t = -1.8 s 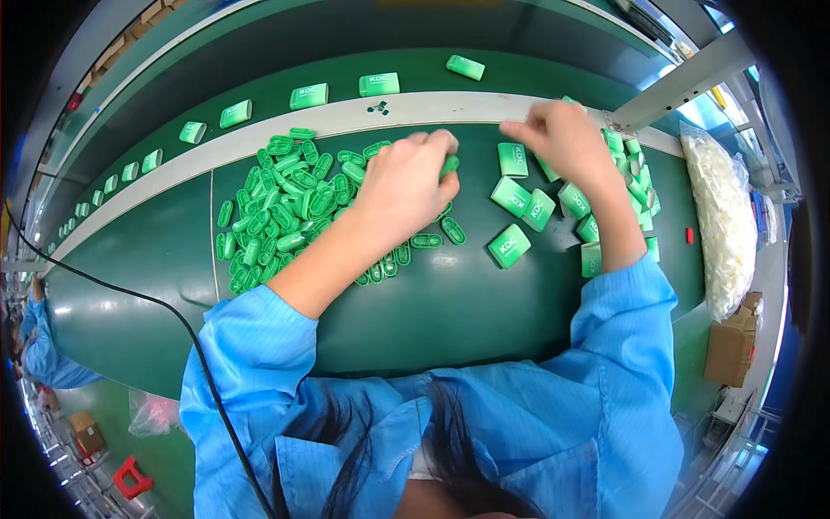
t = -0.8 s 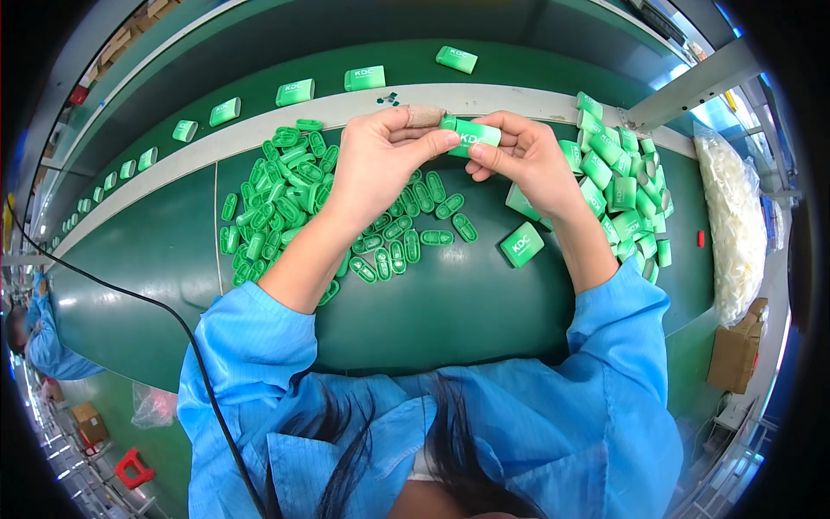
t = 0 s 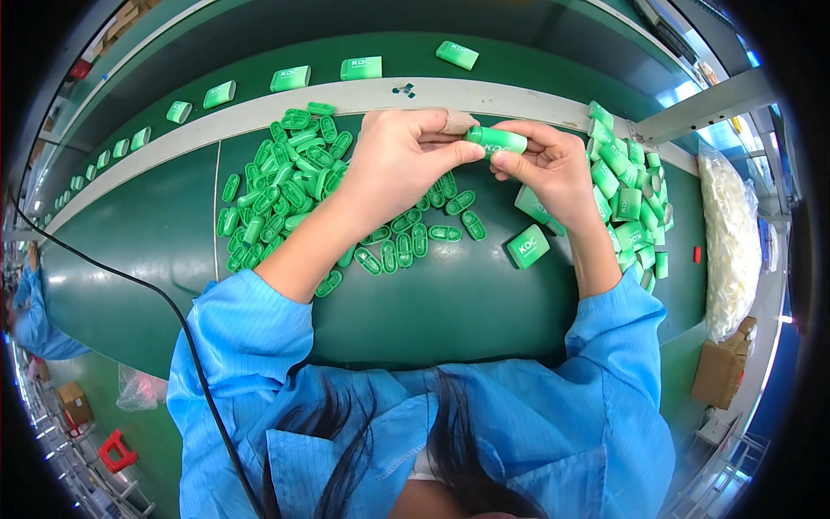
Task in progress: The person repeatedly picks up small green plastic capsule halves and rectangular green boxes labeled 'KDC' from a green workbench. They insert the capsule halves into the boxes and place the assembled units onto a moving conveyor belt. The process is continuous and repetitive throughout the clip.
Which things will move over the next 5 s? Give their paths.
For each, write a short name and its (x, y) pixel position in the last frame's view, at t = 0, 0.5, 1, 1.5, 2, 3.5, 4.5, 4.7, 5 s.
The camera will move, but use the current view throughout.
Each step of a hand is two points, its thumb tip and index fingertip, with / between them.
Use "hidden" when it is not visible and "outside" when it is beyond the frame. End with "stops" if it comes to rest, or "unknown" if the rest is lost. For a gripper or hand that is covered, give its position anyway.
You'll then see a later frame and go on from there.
green KDC box: (501, 140) (504, 143) (497, 141) (487, 103) (449, 58) stops
green KDC box: (530, 202) (530, 202) (530, 202) (530, 202) (530, 202) (491, 131) (489, 67) (513, 63) (516, 65)
green capsule half: hidden hidden hidden hidden (419, 126) (472, 128) hidden hidden hidden
left hand: (472, 152)/(471, 128) (477, 150)/(475, 127) (465, 155)/(473, 116) (466, 134)/(453, 74) (413, 132)/(415, 112) (474, 144)/(471, 118) (446, 125)/(456, 91) (439, 176)/(466, 165) (451, 169)/(470, 157)
right hand: (495, 157)/(489, 132) (498, 157)/(492, 133) (492, 156)/(496, 132) (485, 113)/(485, 94) (524, 147)/(525, 118) (497, 146)/(496, 124) (493, 77)/(501, 66) (516, 63)/(526, 57) (592, 111)/(599, 108)

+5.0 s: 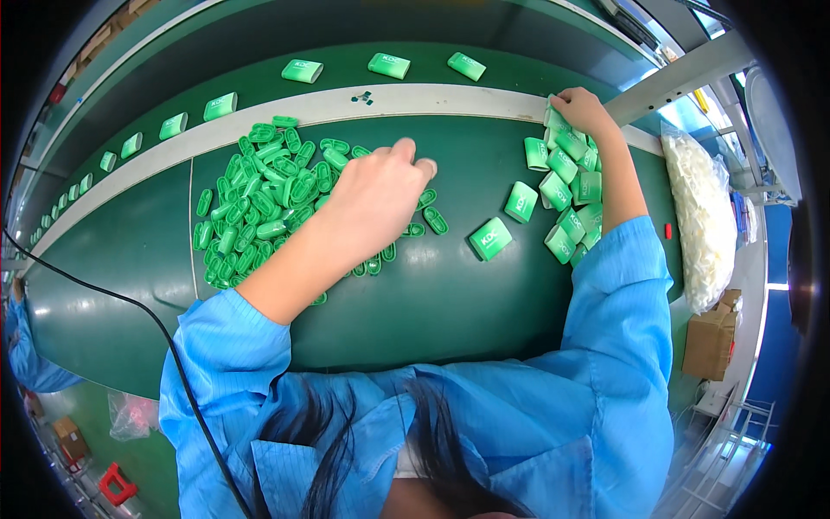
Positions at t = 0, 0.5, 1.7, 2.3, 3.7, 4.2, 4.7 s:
green KDC box: (555, 117) (449, 125) (432, 117) (408, 48) stops
green KDC box: hidden hidden hidden (502, 159) (464, 132) (457, 128) (482, 51)
green capsule half: hidden (427, 192) (427, 192) (434, 169) (439, 126) (436, 125) hidden
left hand: (401, 185)/(421, 169) (415, 133)/(418, 112) (421, 135)/(418, 104) (423, 184)/(427, 164) (437, 139)/(436, 118) (439, 140)/(434, 114) (444, 169)/(461, 138)
right hand: (550, 102)/(557, 98) (451, 137)/(452, 123) (445, 128)/(446, 106) (504, 137)/(532, 147) (462, 142)/(456, 120) (460, 141)/(459, 120) (483, 59)/(492, 51)

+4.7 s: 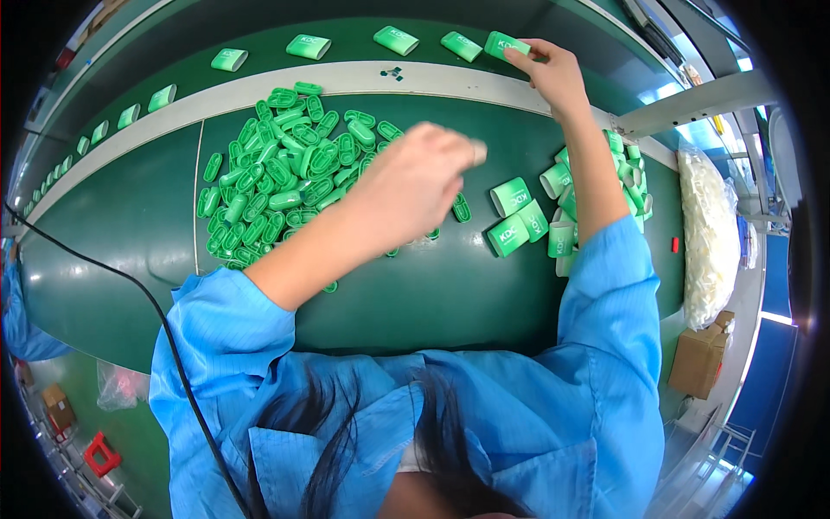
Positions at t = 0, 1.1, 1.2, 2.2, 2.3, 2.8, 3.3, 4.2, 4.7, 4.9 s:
green KDC box: (506, 48) (442, 19) stops
green KDC box: (510, 197) (484, 121) (483, 122) (484, 114) (483, 113) (520, 44) (496, 29) stops
green KDC box: (507, 235) (507, 235) (507, 235) (507, 235) (507, 235) (507, 235) (516, 212) (500, 97) (493, 92) (489, 92)
green capsule half: hidden (447, 105) (446, 105) (466, 111) (466, 111) hidden hidden hidden hidden hidden
green capsule half: hidden hidden hidden hidden hidden hidden (437, 111) (468, 93) (473, 92) (474, 96)
left hand: (457, 177)/(480, 144) (447, 116)/(447, 101) (446, 115)/(447, 100) (462, 126)/(467, 91) (461, 127)/(467, 88) (392, 111)/(407, 91) (433, 122)/(448, 96) (465, 107)/(463, 85) (470, 106)/(474, 80) (471, 112)/(479, 77)
right hand: (506, 56)/(516, 49) (484, 134)/(478, 110) (484, 134)/(478, 110) (488, 132)/(489, 102) (487, 133)/(490, 102) (524, 46)/(531, 38) (522, 230)/(509, 201) (486, 110)/(482, 103) (492, 113)/(490, 97) (489, 113)/(495, 93)

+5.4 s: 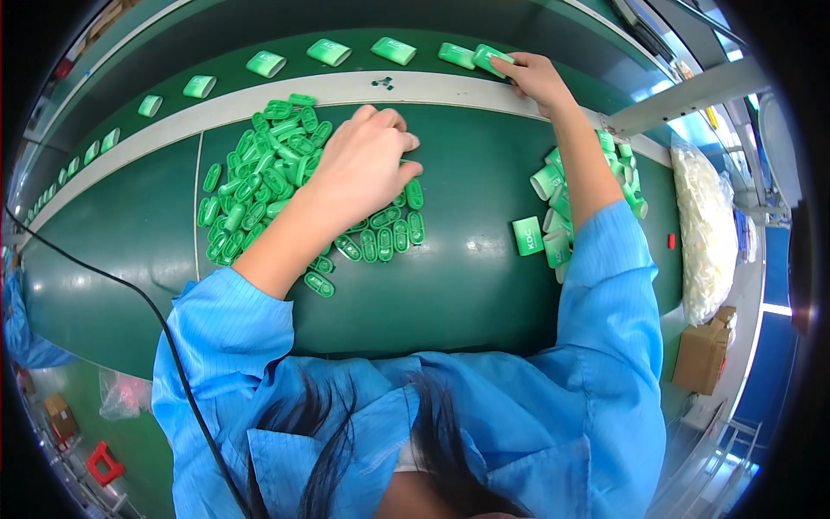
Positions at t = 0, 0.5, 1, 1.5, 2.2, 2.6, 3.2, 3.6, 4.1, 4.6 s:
green KDC box: (493, 60) (398, 41) stops
green KDC box: hidden (563, 152) (475, 116) (466, 114) (464, 113) (454, 117) (462, 36) stops
green KDC box: hidden hidden hidden hidden hidden hidden (540, 179) (527, 154) (467, 121) (463, 120)
green capsule half: hidden (442, 146) (427, 123) (430, 102) (443, 110) (441, 112) hidden hidden hidden hidden
green capsule half: hidden hidden hidden hidden hidden hidden hidden (444, 127) (426, 102) (437, 114)
left hand: (410, 161)/(410, 140) (437, 144)/(438, 131) (422, 114)/(425, 106) (436, 111)/(436, 92) (443, 126)/(443, 100) (443, 126)/(441, 99) (414, 191)/(436, 179) (444, 146)/(455, 120) (428, 114)/(430, 98) (437, 129)/(437, 104)
right hand: (491, 62)/(500, 65) (554, 154)/(574, 152) (457, 126)/(465, 94) (462, 124)/(461, 104) (467, 129)/(465, 103) (462, 132)/(467, 108) (523, 65)/(531, 53) (519, 161)/(541, 150) (468, 132)/(464, 117) (462, 133)/(456, 111)

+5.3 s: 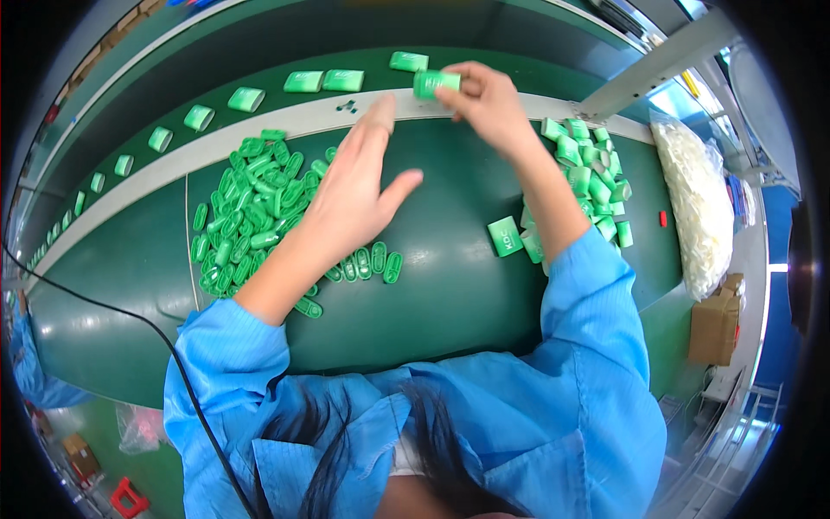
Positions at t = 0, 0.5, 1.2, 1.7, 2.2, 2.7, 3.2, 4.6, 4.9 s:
green KDC box: (437, 86) (461, 77) stops
green KDC box: hidden hidden (479, 117) (479, 117) (416, 135) (422, 134) (426, 133) (451, 77) (414, 83)
green capsule half: hidden hidden hidden (361, 147) (377, 138) (396, 128) (403, 128) hidden hidden
left hand: (421, 175)/(401, 108) (401, 292)/(414, 248) (337, 142)/(325, 131) (353, 157)/(356, 136) (407, 158)/(406, 128) (396, 134)/(396, 115) (404, 142)/(403, 117) (415, 178)/(425, 162) (418, 146)/(422, 128)
right hand: (439, 92)/(442, 78) (635, 143)/(632, 146) (533, 92)/(518, 93) (486, 121)/(472, 103) (412, 146)/(409, 125) (423, 145)/(422, 130) (429, 143)/(422, 124) (470, 89)/(466, 65) (469, 150)/(450, 122)

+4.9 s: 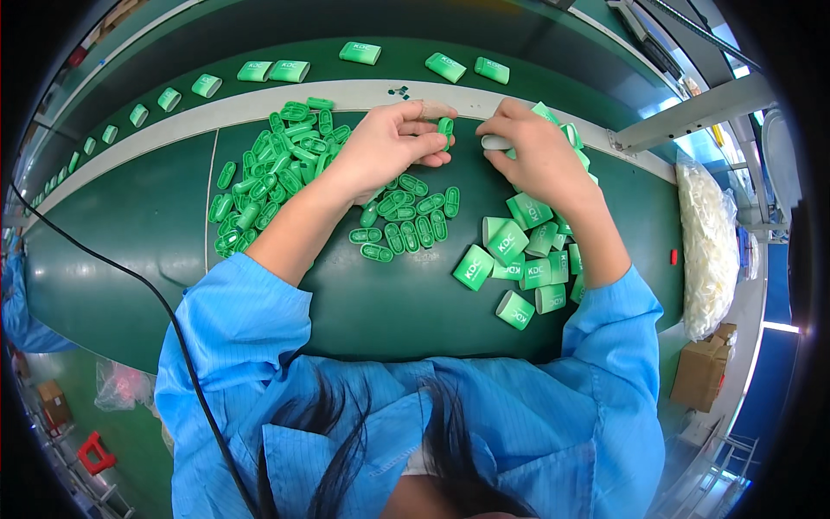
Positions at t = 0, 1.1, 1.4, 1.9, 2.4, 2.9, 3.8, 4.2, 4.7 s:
green KDC box: (498, 144) (466, 127) (457, 128) (489, 62) (425, 48) stops
green KDC box: hidden hidden hidden (502, 149) (501, 147) (465, 127) (459, 126) (473, 74) (468, 75)
green capsule half: hidden hidden hidden hidden (447, 142) (436, 112) (446, 122) hidden hidden
left hand: (447, 138)/(454, 119) (452, 138)/(451, 106) (448, 143)/(442, 111) (417, 186)/(431, 169) (451, 147)/(459, 134) (437, 121)/(440, 105) (444, 137)/(443, 104) (438, 157)/(436, 131) (446, 163)/(464, 142)
right hand: (500, 153)/(484, 118) (479, 138)/(478, 119) (471, 140)/(473, 120) (503, 63)/(513, 58) (499, 157)/(490, 125) (474, 133)/(469, 120) (473, 139)/(477, 119) (483, 75)/(489, 68) (533, 143)/(526, 123)

